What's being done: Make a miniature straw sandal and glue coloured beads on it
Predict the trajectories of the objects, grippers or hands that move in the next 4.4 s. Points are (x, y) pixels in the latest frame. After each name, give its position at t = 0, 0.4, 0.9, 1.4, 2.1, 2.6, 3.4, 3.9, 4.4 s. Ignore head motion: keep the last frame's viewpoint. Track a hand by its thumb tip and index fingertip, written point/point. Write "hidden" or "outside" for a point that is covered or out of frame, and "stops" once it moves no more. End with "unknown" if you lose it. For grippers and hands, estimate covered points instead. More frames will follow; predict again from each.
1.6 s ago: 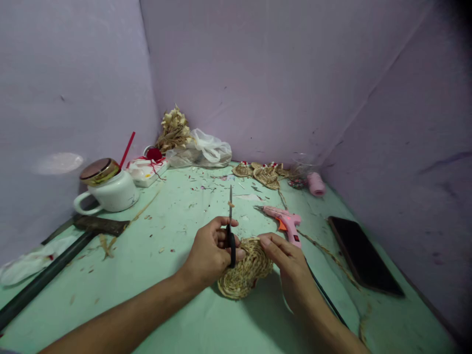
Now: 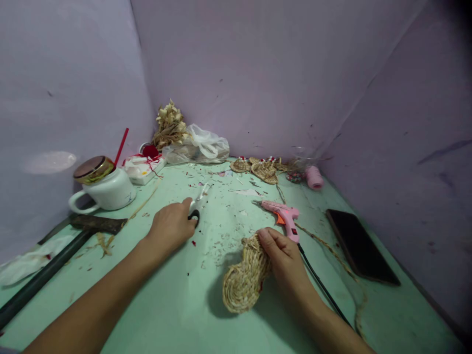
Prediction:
black-handled scissors: (197, 204) (187, 209) (180, 215) stops
miniature woven straw sandal: (247, 274) (241, 276) (237, 282) (235, 273) (233, 254) stops
left hand: (198, 218)/(196, 211) (186, 213)/(179, 219) (254, 250)/(234, 272) (244, 237)/(240, 267) (217, 262)/(227, 264) (225, 266)/(236, 269) (230, 267)/(231, 273) (221, 260)/(228, 264) (232, 251)/(232, 246)
right hand: (256, 231)/(259, 251) (250, 233)/(253, 253) (247, 241)/(248, 258) (254, 238)/(251, 254) (246, 267)/(240, 270) (241, 267)/(237, 271) (243, 270)/(240, 275) (244, 269)/(238, 267) (251, 239)/(252, 240)

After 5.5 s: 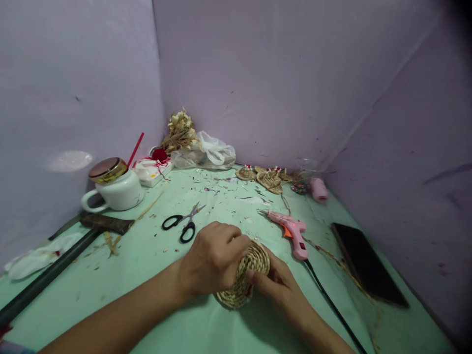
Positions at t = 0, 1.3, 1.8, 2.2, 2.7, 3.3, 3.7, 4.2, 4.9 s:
black-handled scissors: (186, 220) (189, 219) (187, 215) (199, 202) (215, 224) (209, 217) (218, 224) (232, 237) (253, 283)
miniature woven straw sandal: (243, 274) (254, 259) (252, 249) (254, 251) (256, 245) (232, 236) (239, 255) (245, 262) (307, 246)
left hand: (244, 252)/(249, 250) (182, 224)/(180, 219) (175, 225)/(182, 217) (203, 205)/(200, 202) (230, 238)/(219, 222) (226, 224)/(216, 214) (230, 235)/(224, 219) (242, 255)/(239, 230) (239, 299)/(255, 292)
right hand: (249, 272)/(241, 246) (263, 236)/(261, 241) (266, 233)/(262, 236) (269, 234)/(266, 239) (278, 230)/(273, 231) (238, 277)/(235, 262) (262, 245)/(253, 236) (241, 302)/(231, 267) (305, 251)/(297, 225)

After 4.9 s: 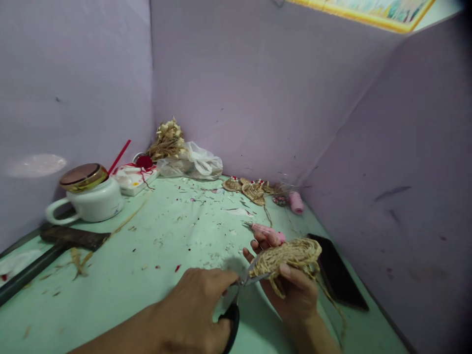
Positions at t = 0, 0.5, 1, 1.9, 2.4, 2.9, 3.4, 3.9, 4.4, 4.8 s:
black-handled scissors: (236, 299) (233, 302) (230, 307) (232, 297) (169, 223) (153, 235) stops
miniature woven straw sandal: (285, 259) (282, 262) (275, 264) (271, 261) (257, 249) (235, 272) stops
right hand: (284, 264)/(277, 238) (282, 269)/(271, 244) (274, 274)/(261, 248) (269, 265)/(259, 246) (254, 250)/(248, 250) (247, 265)/(243, 267) (248, 291)/(244, 292) (260, 283)/(257, 275) (265, 240)/(263, 239) (265, 239)/(260, 238)

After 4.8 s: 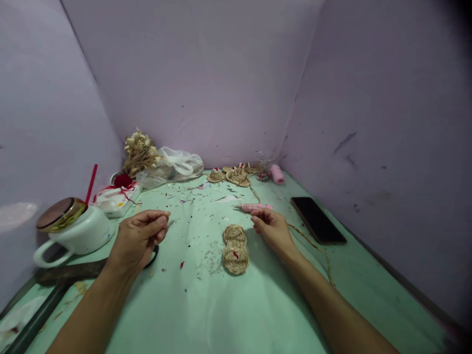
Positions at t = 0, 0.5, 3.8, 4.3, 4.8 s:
left hand: (170, 220)/(166, 217) (161, 219)/(159, 215) (185, 220)/(177, 236) (148, 216)/(151, 216) (144, 254)/(153, 247)

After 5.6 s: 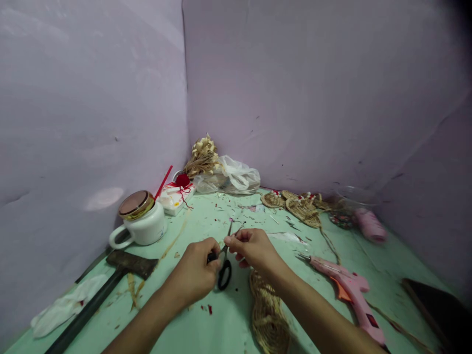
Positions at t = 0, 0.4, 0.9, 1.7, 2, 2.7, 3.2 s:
black-handled scissors: (224, 256) (194, 224) (190, 222) stops
miniature woven straw sandal: (268, 315) (268, 315) (268, 315) (264, 218) (280, 231) (304, 298) (305, 298)
pink hot glue gun: (347, 284) (347, 284) (347, 284) (350, 274) (351, 271) (342, 252) (344, 252)
left hand: (217, 262)/(219, 261) (194, 234)/(193, 229) (195, 229)/(193, 213) (256, 224)/(252, 227) (269, 233)/(268, 239) (292, 307)/(306, 317) (290, 307)/(304, 317)
right hand: (226, 237)/(230, 245) (231, 217)/(226, 196) (340, 270)/(332, 272) unknown

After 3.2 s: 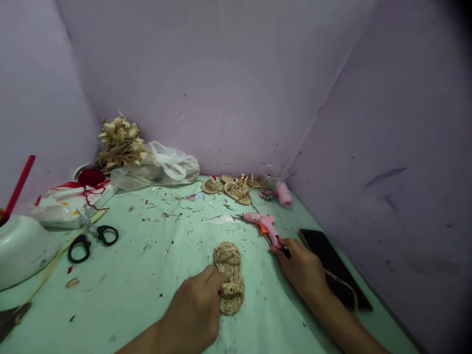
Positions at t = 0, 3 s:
pink hot glue gun: (264, 223) (264, 210)
clear plastic tub of coloured beads: (270, 186) (280, 165)
right hand: (274, 245)/(277, 245) (282, 174)/(279, 181)

